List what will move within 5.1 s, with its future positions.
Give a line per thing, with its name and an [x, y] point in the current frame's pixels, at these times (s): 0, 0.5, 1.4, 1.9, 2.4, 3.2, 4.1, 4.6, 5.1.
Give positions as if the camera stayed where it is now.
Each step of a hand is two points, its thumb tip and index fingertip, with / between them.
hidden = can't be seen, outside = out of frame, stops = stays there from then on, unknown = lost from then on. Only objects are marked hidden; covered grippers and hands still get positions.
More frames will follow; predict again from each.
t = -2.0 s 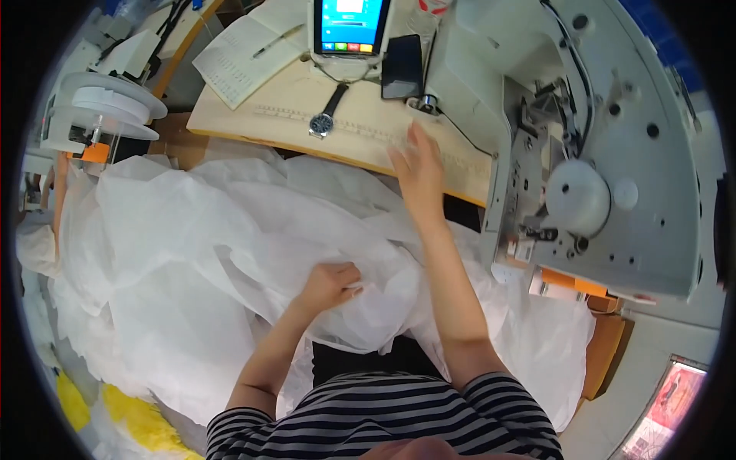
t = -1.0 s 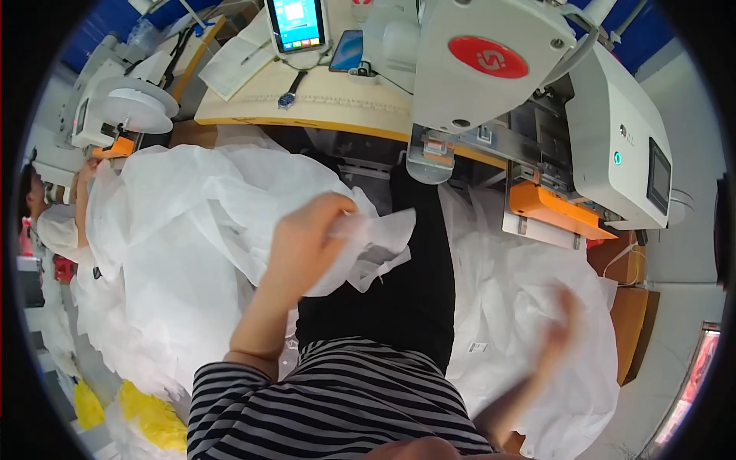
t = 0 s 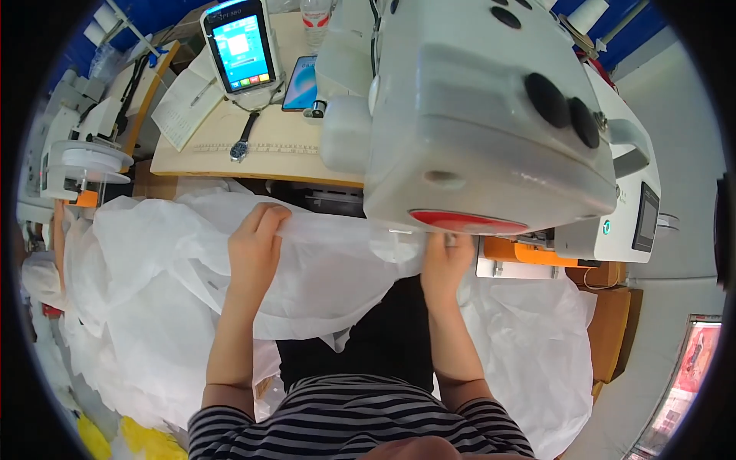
sheer white fabric piece: [316, 270] [286, 276] [330, 250] [383, 276] [332, 287] [289, 288] [381, 275] [362, 288] [338, 288]
left hand: [278, 230]/[285, 216] [259, 246]/[262, 233] [223, 196]/[218, 187] [304, 230]/[308, 225] [313, 246]/[314, 233] [229, 249]/[228, 234] [301, 227]/[309, 229] [310, 225]/[311, 223] [253, 224]/[259, 214]
right hand: [440, 219]/[436, 218] [457, 222]/[458, 213] [466, 231]/[476, 217] [520, 264]/[526, 258] [515, 263]/[528, 258] [439, 231]/[446, 225] [527, 255]/[534, 252] [523, 247]/[534, 243] [469, 233]/[480, 217]

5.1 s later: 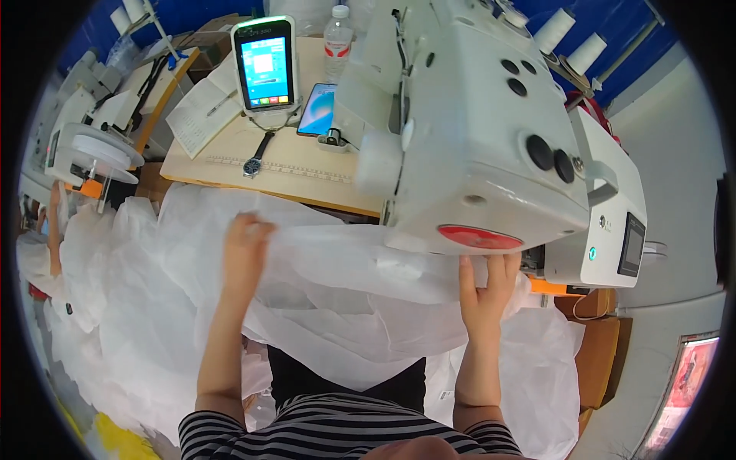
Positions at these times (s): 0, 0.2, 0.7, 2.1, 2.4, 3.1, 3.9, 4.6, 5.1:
sheer white fabric piece: [351, 299] [340, 306] [365, 270] [285, 259] [358, 285] [431, 324] [503, 393] stops
sheer white fabric piece: hidden hidden hidden [129, 295] [175, 274] [244, 285] [299, 315] [290, 319] [310, 348]
left hand: [262, 236]/[270, 227] [297, 261]/[302, 255] [222, 248]/[230, 230] [160, 282]/[157, 269] [209, 289]/[174, 274] [159, 296]/[173, 288] [213, 368]/[204, 353] [271, 377]/[263, 366] [301, 342]/[295, 329]
right hand: [469, 258]/[480, 243] [462, 253]/[470, 237] [449, 262]/[462, 252] [541, 276]/[549, 274] [529, 282]/[534, 278] [418, 249]/[418, 243] [467, 329]/[472, 324] [303, 358]/[297, 342] [392, 362]/[362, 329]

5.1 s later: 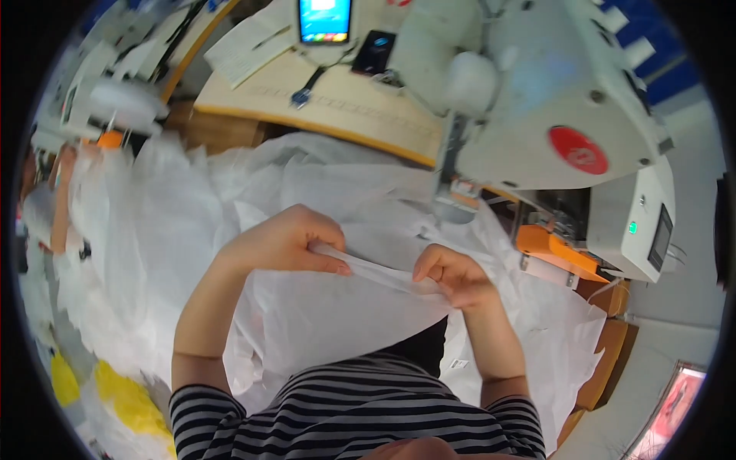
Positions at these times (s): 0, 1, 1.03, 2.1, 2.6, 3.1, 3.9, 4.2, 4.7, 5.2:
sheer white fabric piece: [351, 282] [344, 235] [342, 230] [444, 253] [377, 243] [341, 236] [422, 243] [460, 255] [392, 235] [361, 239]
left hand: [339, 277]/[333, 263] [313, 202]/[316, 196] [310, 191]/[313, 185] [353, 182]/[372, 174] [369, 174]/[370, 166] [311, 176]/[312, 173] [284, 167]/[299, 156] [359, 188]/[369, 185] [348, 159]/[359, 149] [320, 195]/[320, 191]
right hand: [437, 304]/[409, 266] [491, 213]/[504, 193] [491, 210]/[503, 192] [543, 262]/[541, 266] [563, 245]/[575, 246] [520, 212]/[526, 203] [518, 243]/[515, 239] [557, 273]/[555, 270] [561, 248]/[570, 252] [521, 216]/[526, 215]

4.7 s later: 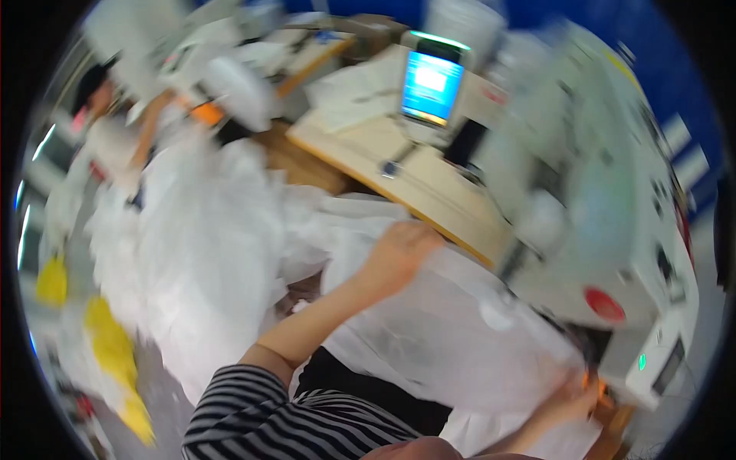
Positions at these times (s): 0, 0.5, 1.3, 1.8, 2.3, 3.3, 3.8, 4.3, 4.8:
sheer white fabric piece: [443, 328] [417, 317] [448, 332] [486, 342] [468, 324] [445, 300] [496, 399] [525, 437] [525, 437]
sheer white fabric piece: hidden hidden hidden hidden [210, 229] [255, 212] [323, 242] [350, 259] [344, 281]
left hand: [426, 248]/[438, 242] [387, 265]/[389, 261] [346, 225]/[367, 209] [428, 268]/[440, 267] [322, 235]/[310, 208] [234, 230]/[238, 235] [428, 347]/[416, 346] [382, 316]/[383, 309] [357, 271]/[343, 259]
right hand: [582, 370]/[589, 375] [557, 333]/[561, 332] [524, 345]/[541, 341] [576, 376]/[581, 378] unknown

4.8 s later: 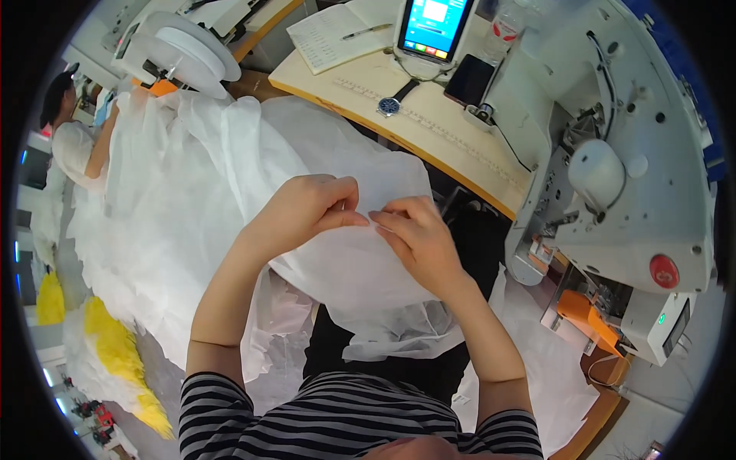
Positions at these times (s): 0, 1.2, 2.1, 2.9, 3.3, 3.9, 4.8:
sheer white fabric piece: [345, 236] [449, 271] [412, 248] [496, 297] [463, 279] [444, 286] [501, 289]
left hand: [362, 223]/[343, 210] [470, 236]/[476, 235] [370, 186]/[377, 177] [446, 213]/[473, 214] [451, 213]/[468, 206] [361, 210]/[363, 208] [403, 181]/[425, 175]
right hand: [380, 237]/[375, 219] [540, 278]/[546, 275] [566, 269]/[570, 265] [584, 320]/[584, 320] [593, 327]/[605, 330] [443, 417]/[460, 413] [572, 317]/[569, 320]

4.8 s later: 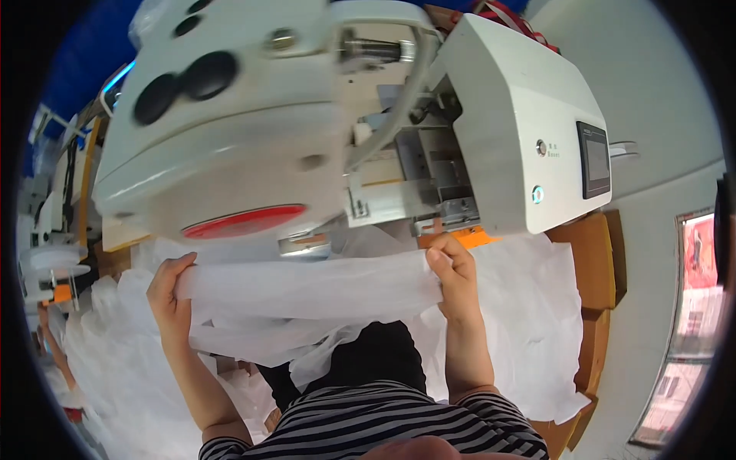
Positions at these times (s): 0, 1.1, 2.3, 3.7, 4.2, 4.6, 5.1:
sheer white fabric piece: [305, 299] [249, 293] [314, 301] [318, 248] [321, 260] [426, 337] [483, 332]
sheer white fabric piece: hidden hidden hidden [121, 345] [130, 346] [224, 287] [200, 298]
left hand: [184, 278]/[191, 262] [220, 285]/[218, 287] [197, 276]/[202, 261] [144, 364]/[135, 368] [174, 321]/[149, 317] [391, 319]/[381, 305] [254, 343]/[240, 318]
right hand: [428, 253]/[431, 256] [412, 195]/[423, 198] [445, 243]/[446, 244] [477, 212]/[482, 209] [396, 284]/[403, 267] [366, 342]/[369, 304] [259, 305]/[258, 301]

